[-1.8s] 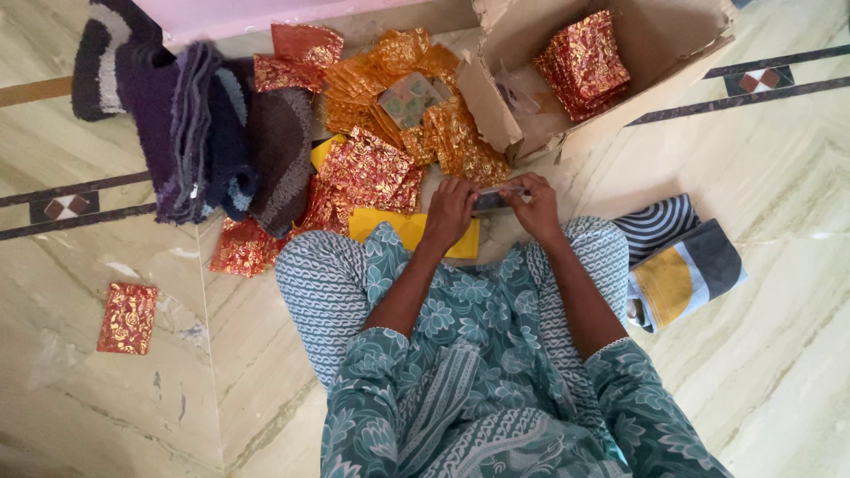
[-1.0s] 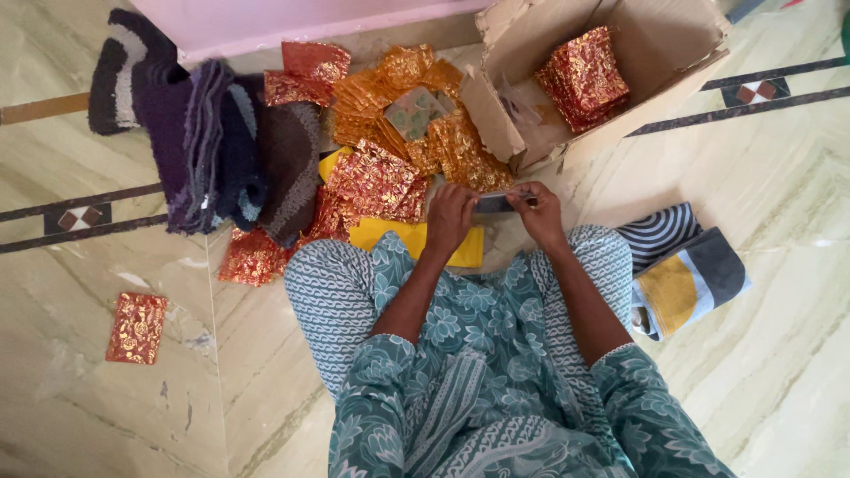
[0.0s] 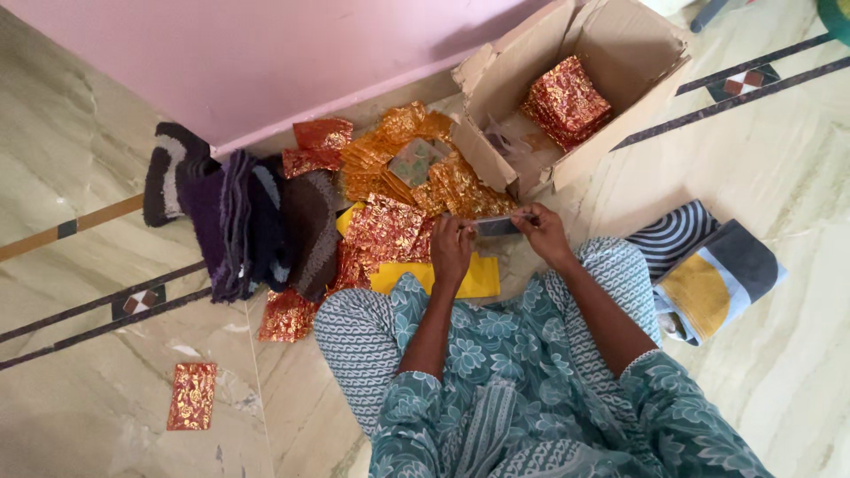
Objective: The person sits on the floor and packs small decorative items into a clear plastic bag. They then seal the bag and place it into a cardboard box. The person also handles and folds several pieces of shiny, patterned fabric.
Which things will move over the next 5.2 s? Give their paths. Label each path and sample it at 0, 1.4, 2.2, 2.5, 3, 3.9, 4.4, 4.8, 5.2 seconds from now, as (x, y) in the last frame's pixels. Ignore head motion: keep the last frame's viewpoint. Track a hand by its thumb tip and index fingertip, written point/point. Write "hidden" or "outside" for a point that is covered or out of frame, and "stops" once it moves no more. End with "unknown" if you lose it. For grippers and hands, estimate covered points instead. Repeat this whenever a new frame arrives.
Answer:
clear plastic bag of small items: (494, 224) (526, 90) (522, 171) (522, 168) (538, 170) (549, 178) stops
bunch of orange-gold fabric pieces: (469, 190) (469, 190) (469, 190) (469, 190) (469, 190) (469, 190) (469, 190) (452, 205) (456, 206)
left hand: (468, 229)/(466, 226) (433, 213)/(445, 209) (428, 211)/(443, 209) (428, 210)/(444, 209) (429, 209)/(446, 208) (435, 210)/(451, 210) (418, 203)/(430, 197) (414, 218)/(417, 212) (443, 232)/(440, 219)
right hand: (515, 219)/(516, 216) (528, 103)/(545, 77) (506, 172)/(521, 168) (514, 172)/(518, 166) (512, 156)/(513, 150) (489, 183)/(481, 175) (441, 167)/(438, 164) (481, 218)/(476, 190) (472, 228)/(469, 204)

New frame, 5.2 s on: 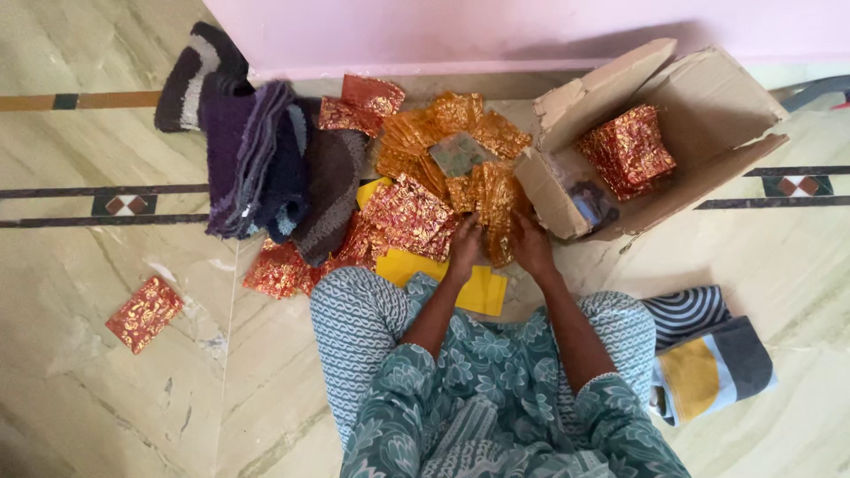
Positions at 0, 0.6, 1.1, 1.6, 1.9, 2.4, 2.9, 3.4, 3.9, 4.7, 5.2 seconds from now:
clear tray with green moulds: (460, 155) (460, 155) (471, 170) (461, 181) (465, 173) (549, 211) (545, 214) (540, 185) (633, 116) (594, 176) (605, 172)
bunch of orange-gold fabric pieces: (495, 206) (509, 213) (521, 218) (525, 225) (538, 243) stops
left hand: (480, 229)/(478, 215) (487, 225)/(483, 224) (483, 226)/(482, 228) (467, 216)/(445, 203) (485, 233)/(470, 202) (526, 248)/(508, 213) (517, 240)/(513, 233) (518, 238)/(506, 238) (484, 192)/(482, 179) (482, 190)/(490, 184) (482, 189)/(495, 184)
right hand: (511, 233)/(515, 209) (506, 244)/(503, 226) (505, 248)/(508, 241) (512, 259)/(509, 240) (523, 242)/(522, 225) (574, 235)/(570, 227) (570, 232)/(565, 220) (507, 231)/(581, 163) (596, 151)/(669, 91) (579, 198)/(604, 161) (600, 197)/(609, 146)

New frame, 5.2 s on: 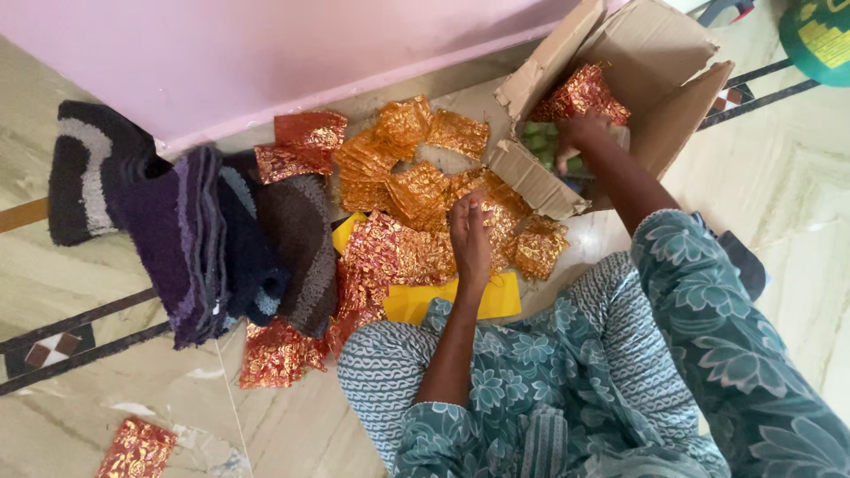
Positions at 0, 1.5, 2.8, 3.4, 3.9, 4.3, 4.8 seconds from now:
clear tray with green moulds: (554, 145) (546, 142) (552, 160) (557, 162) (554, 159) (571, 150) (634, 145)
right hand: (565, 172)/(558, 121) (535, 159)/(560, 125) (550, 176)/(540, 166) (562, 166)/(569, 155) (580, 161)/(594, 149) (600, 123)/(598, 115) (648, 105)/(651, 101)

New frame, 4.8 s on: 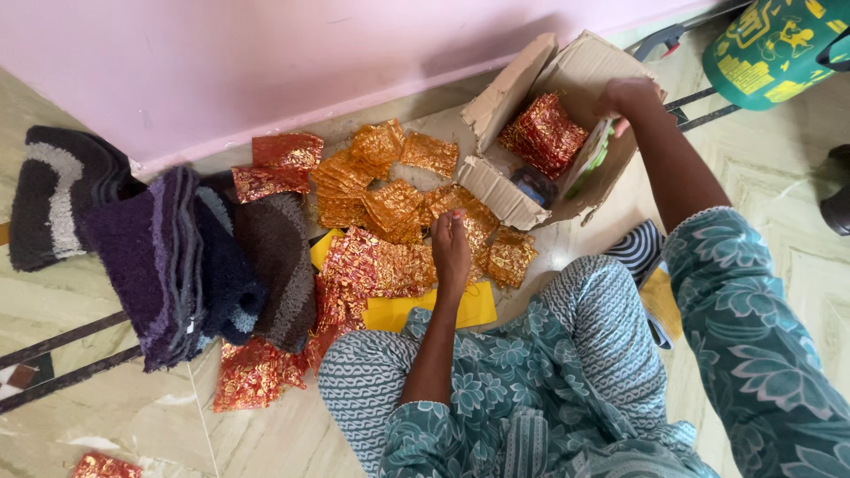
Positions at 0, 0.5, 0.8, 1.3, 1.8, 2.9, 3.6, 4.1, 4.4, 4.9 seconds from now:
clear tray with green moulds: (591, 157) (574, 175) (567, 179) (571, 185) (572, 198) (581, 189) stops
pile of red-gold fabric pieces: (377, 264) (377, 264) (377, 264) (377, 264) (377, 264) (377, 264) (348, 276) (386, 269) (390, 272) (393, 266)
small stack of orange-gold fabric pieces: (394, 210) (394, 210) (394, 210) (394, 210) (394, 210) (394, 210) (394, 210) (444, 226) (449, 228) (441, 215)
left hand: (454, 215)/(462, 214) (455, 215)/(462, 213) (452, 220)/(459, 218) (464, 223)/(464, 223) (464, 217)/(460, 217) (453, 215)/(458, 213) (412, 248)/(377, 222) (456, 278)/(442, 246) (443, 253)/(440, 236) (352, 227)/(347, 186)
right hand: (600, 121)/(602, 118) (593, 157)/(597, 150) (591, 155)/(599, 151) (536, 155)/(542, 149) (490, 142)/(495, 135) (538, 199)/(529, 199) (506, 272)/(499, 266) (506, 282)/(498, 276) (510, 277)/(501, 271) (503, 274)/(495, 269)

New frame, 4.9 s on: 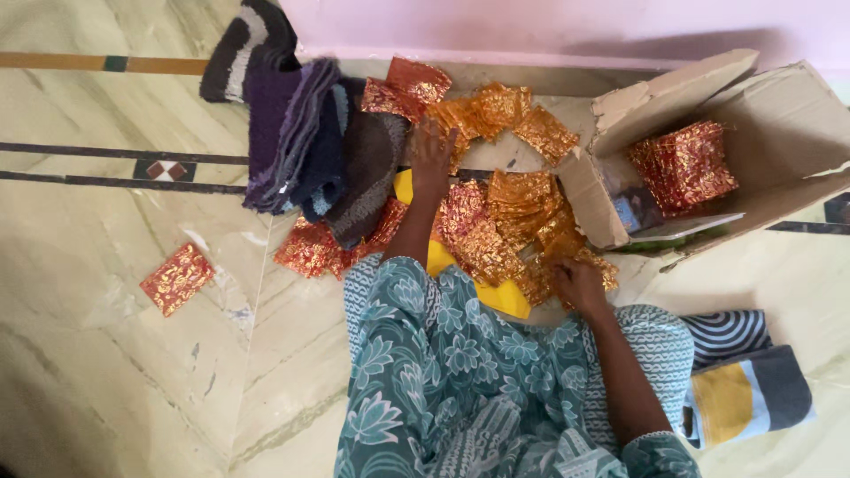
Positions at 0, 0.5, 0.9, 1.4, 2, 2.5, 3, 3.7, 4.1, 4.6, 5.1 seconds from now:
small bunch of red-gold fabric pieces: (406, 89) (406, 89) (406, 89) (406, 89) (407, 59) (419, 71) (600, 122) (596, 258) (591, 257) (587, 254) (583, 256)
stack of red-gold fabric pieces: (311, 248) (311, 248) (311, 248) (311, 248) (311, 248) (311, 248) (311, 248) (311, 248) (317, 251) (350, 260) (484, 193)
stack of orange-gold fabric pieces: (453, 125) (471, 133) (507, 164) (484, 151) stops
left hand: (442, 165)/(452, 125) (455, 151)/(458, 138) (486, 156)/(489, 135) (443, 130)/(432, 112) (439, 95)/(424, 71) (434, 85)/(429, 77) (615, 138)/(615, 117) (399, 224)/(376, 199) (372, 247)/(337, 231) (354, 270)/(351, 255) (472, 198)/(471, 181)
right hand: (557, 270)/(552, 261) (554, 267)/(550, 260) (556, 271)/(551, 260) (551, 265)/(547, 256) (551, 250)/(546, 242) (555, 250)/(549, 244) (581, 234)/(568, 227) (588, 266)/(587, 252) (585, 262)/(585, 253) (581, 260)/(579, 254) (579, 263)/(576, 257)

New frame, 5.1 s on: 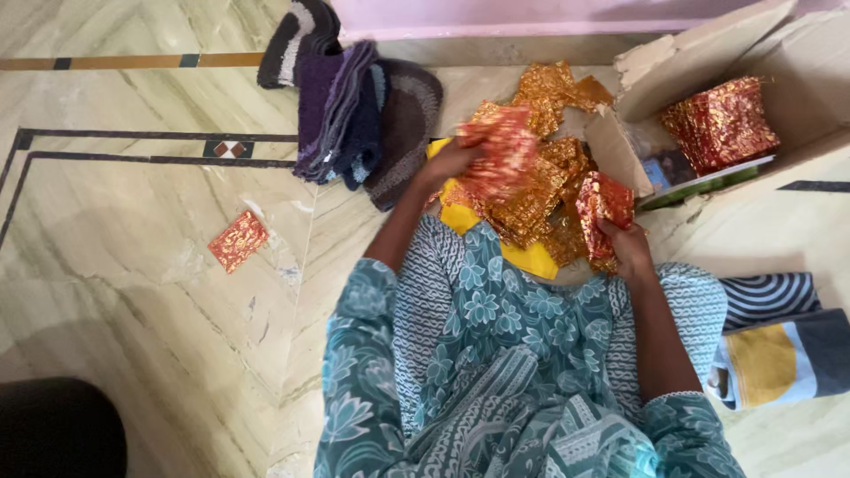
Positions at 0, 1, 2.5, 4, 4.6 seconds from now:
small bunch of red-gold fabric pieces: (604, 212) (605, 209) (596, 211) (587, 207) (584, 224)
stack of red-gold fabric pieces: (499, 150) (548, 170) stops
bunch of red-gold fabric pieces: (433, 199) (413, 197) (517, 131) stops
single red-gold fabric piece: (238, 242) (238, 242) (238, 242) (561, 207) (567, 217)
left hand: (484, 151)/(485, 138) (447, 193)/(423, 176) (301, 177)/(278, 166) (563, 205)/(567, 195) (566, 209)/(564, 218)
right hand: (600, 221)/(598, 215) (598, 214)/(597, 211) (589, 215)/(589, 209) (634, 206)/(628, 195) (613, 207)/(616, 201)

